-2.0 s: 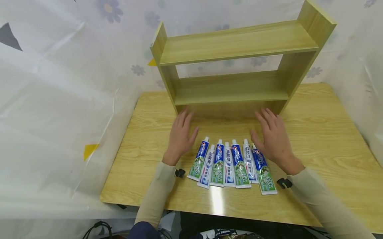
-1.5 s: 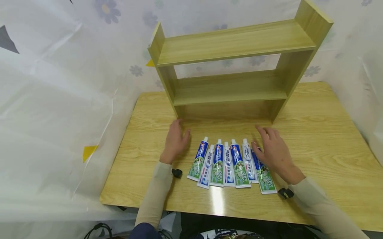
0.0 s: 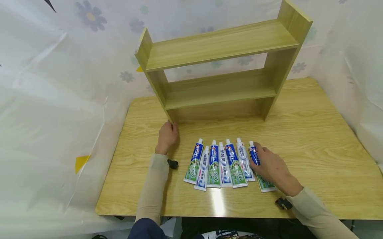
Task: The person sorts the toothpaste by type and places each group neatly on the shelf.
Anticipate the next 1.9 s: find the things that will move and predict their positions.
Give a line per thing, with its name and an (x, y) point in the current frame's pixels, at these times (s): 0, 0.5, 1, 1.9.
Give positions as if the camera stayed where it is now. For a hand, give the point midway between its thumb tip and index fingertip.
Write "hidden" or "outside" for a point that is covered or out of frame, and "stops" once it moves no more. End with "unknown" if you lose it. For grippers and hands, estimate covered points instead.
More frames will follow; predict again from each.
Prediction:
blue and green toothpaste tube: (261, 168) (260, 162) (263, 141) (261, 115)
right hand: (254, 153) (255, 146) (258, 125) (258, 99)

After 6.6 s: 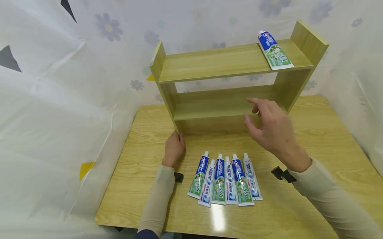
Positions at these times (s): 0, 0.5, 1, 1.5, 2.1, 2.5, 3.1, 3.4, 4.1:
slim white toothpaste tube: (251, 177) (251, 177) (251, 177) (251, 177) (251, 177) (253, 177) (255, 178) (257, 172) (269, 146)

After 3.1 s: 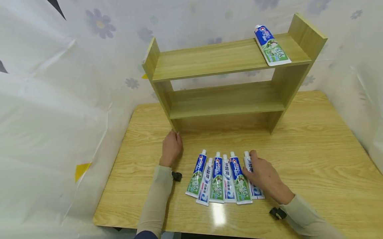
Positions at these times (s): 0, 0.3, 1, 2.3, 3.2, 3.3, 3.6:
slim white toothpaste tube: (253, 176) (255, 171) (266, 144) (269, 117) (261, 102) (262, 100) (260, 96)
right hand: (248, 162) (250, 156) (264, 129) (267, 103) (261, 87) (261, 85) (259, 81)

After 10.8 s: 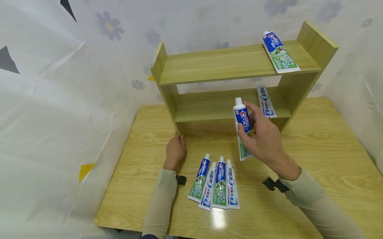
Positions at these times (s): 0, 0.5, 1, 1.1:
blue and green toothpaste tube: (244, 130) (244, 114) (248, 99) (249, 94)
right hand: (243, 115) (244, 99) (250, 80) (251, 77)

